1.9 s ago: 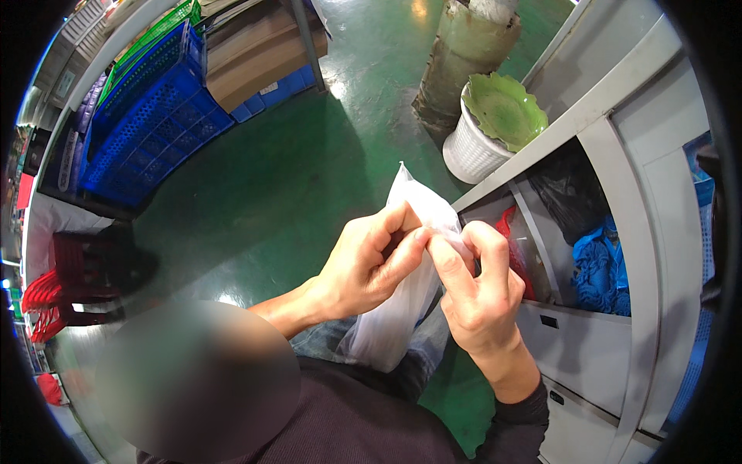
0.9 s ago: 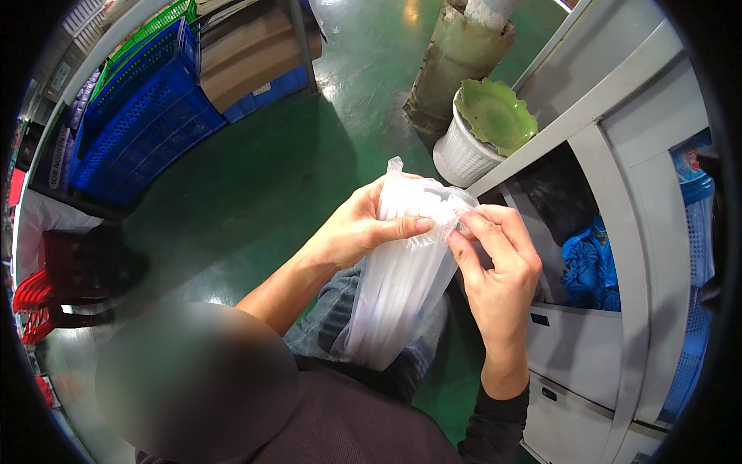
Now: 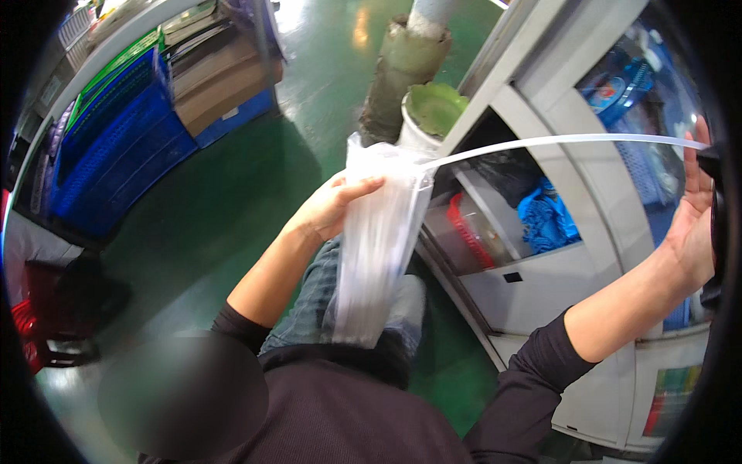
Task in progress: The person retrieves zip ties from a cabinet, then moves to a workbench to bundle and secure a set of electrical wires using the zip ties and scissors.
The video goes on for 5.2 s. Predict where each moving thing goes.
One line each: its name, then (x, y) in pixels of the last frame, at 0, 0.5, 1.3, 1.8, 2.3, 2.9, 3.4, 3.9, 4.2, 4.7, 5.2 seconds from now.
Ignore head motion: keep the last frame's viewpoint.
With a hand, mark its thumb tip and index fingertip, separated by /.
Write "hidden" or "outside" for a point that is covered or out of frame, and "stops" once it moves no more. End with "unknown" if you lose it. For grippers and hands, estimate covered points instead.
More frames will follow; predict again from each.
clear bag of zip ties: (378, 238) (380, 245) (432, 250) hidden hidden hidden hidden hidden hidden hidden hidden
white zip tie: (574, 138) (664, 260) (416, 289) (450, 267) (508, 289) (466, 219) (414, 205) hidden hidden hidden hidden
grey sliding cabinet door: (533, 290) (533, 290) (533, 290) (533, 290) (547, 287) (509, 228) (493, 217) (493, 217) hidden hidden hidden
left hand: (380, 180)/(390, 173) (384, 180)/(393, 174) (410, 197)/(417, 179) (419, 211)/(428, 195) (436, 220)/(446, 205) (409, 228)/(417, 213) (347, 263)/(346, 248) unknown

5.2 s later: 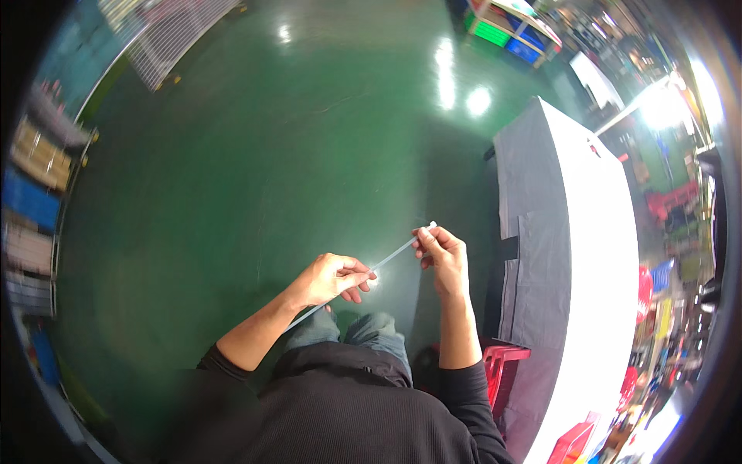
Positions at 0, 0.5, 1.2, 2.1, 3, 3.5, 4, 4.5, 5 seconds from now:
white zip tie: (365, 274) (419, 91) (474, 122) (461, 11) outside outside outside outside outside
left hand: (362, 278)/(370, 280) (408, 86)/(413, 95) (473, 118)/(474, 125) (468, 12)/(466, 13) outside outside outside outside outside
right hand: (421, 231)/(413, 238) (460, 67)/(454, 72) (491, 109)/(484, 111) (475, 13)/(473, 15) outside outside outside outside outside

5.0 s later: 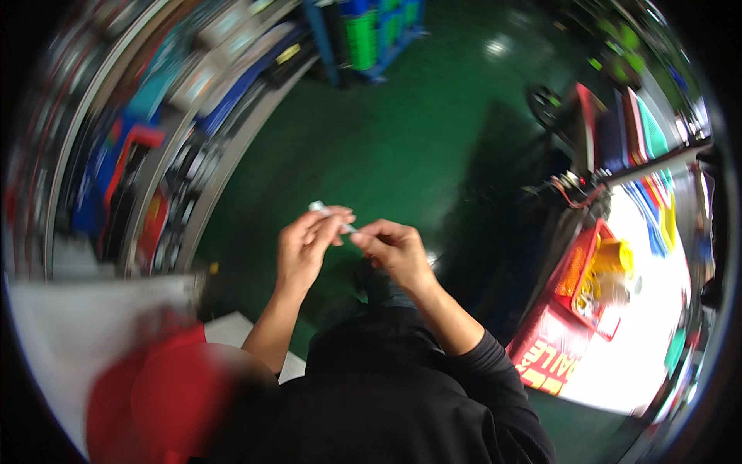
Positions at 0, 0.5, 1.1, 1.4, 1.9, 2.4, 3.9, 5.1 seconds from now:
white zip tie: (351, 230) (401, 58) (520, 113) (542, 112) (544, 151) (534, 166) hidden (566, 188)
left hand: (332, 218)/(341, 218) (369, 9)/(375, 14) (512, 104)/(515, 109) (546, 83)/(545, 90) (550, 136)/(552, 138) (534, 165)/(538, 168) (558, 179)/(562, 182) (551, 183)/(556, 186)
right hand: (356, 237)/(355, 241) (435, 121)/(436, 126) (523, 123)/(526, 123) (537, 156)/(532, 157) (534, 168)/(534, 170) (530, 171)/(534, 173) (550, 208)/(560, 208) (544, 216)/(549, 219)

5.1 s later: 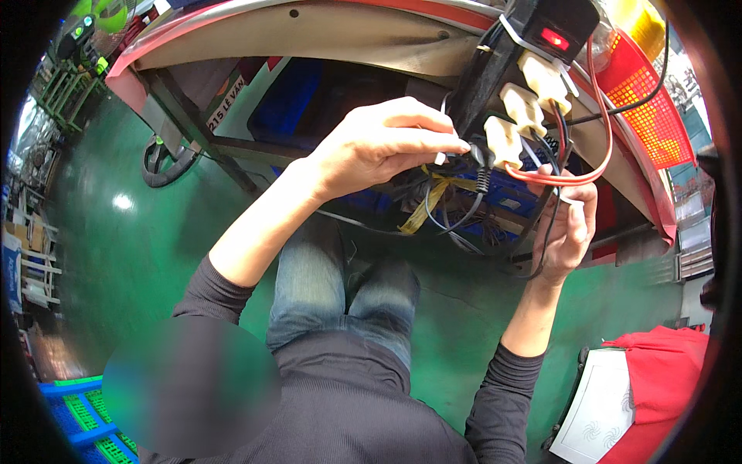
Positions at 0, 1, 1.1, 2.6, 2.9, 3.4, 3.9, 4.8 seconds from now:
white zip tie: (445, 107) (449, 104) (449, 103) (453, 116) (463, 127) (464, 134) (458, 122) (454, 118)
left hand: (432, 160)/(459, 146) (463, 161)/(470, 146) (463, 160)/(470, 144) (459, 167)/(464, 159) (485, 193)/(496, 189) (486, 206)/(492, 200) (463, 203)/(490, 186) (483, 199)/(500, 185)
right hand: (570, 209)/(566, 188) (512, 179)/(515, 161) (512, 178)/(515, 161) (515, 173)/(531, 150) (510, 192)/(518, 179) (490, 199)/(496, 173) (502, 200)/(513, 193) (516, 210)/(520, 212)

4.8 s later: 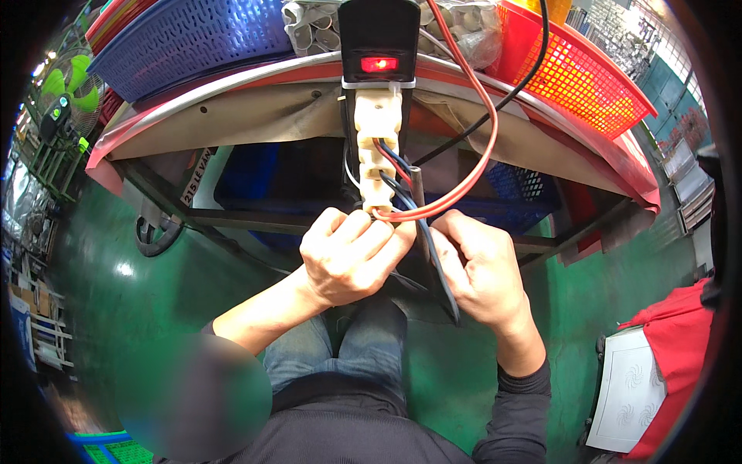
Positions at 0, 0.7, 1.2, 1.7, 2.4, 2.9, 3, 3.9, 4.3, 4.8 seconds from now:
white zip tie: (348, 169) (356, 178) (353, 185) (347, 185) (317, 163) (206, 188) (210, 228) (241, 249) (283, 206) (331, 164)
left hand: (395, 238)/(406, 221) (401, 242)/(403, 224) (401, 236)/(392, 226) (385, 238)/(375, 219) (305, 211)/(304, 193) (138, 223)/(150, 203) (126, 244)/(140, 228) (227, 252)/(230, 238) (282, 196)/(281, 188) (317, 161)/(319, 150)
right hand: (431, 240)/(438, 241) (430, 247)/(437, 258) (437, 228)/(429, 221) (405, 228)/(404, 204) (461, 192)/(464, 179) (375, 346)/(375, 314) (284, 305)/(275, 274) (261, 247)/(257, 239) (467, 320)/(463, 287) (428, 208)/(421, 182)

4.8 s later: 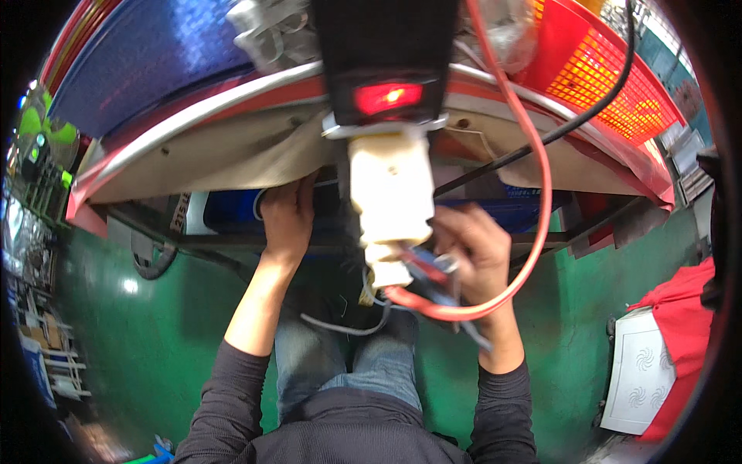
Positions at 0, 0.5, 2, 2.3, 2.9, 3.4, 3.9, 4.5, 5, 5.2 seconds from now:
white zip tie: (325, 183) hidden (334, 212) (324, 202) (336, 205) (342, 199) (339, 210) (342, 210) (358, 223) (359, 215)
left hand: (308, 182)/(309, 168) (292, 226)/(293, 214) (364, 284)/(362, 268) (341, 265)/(327, 256) (357, 269)/(348, 265) (377, 275)/(367, 267) (395, 275)/(387, 266) (394, 285)/(386, 271) (416, 306)/(408, 307) (443, 304)/(437, 301)
right hand: (440, 234)/(432, 208) (433, 218)/(437, 208) (473, 278)/(459, 256) (491, 267)/(471, 238) (508, 251)/(511, 236) (457, 251)/(449, 234) (420, 283)/(441, 224) (405, 275)/(427, 217) (458, 261)/(453, 243) (458, 267)/(437, 269)

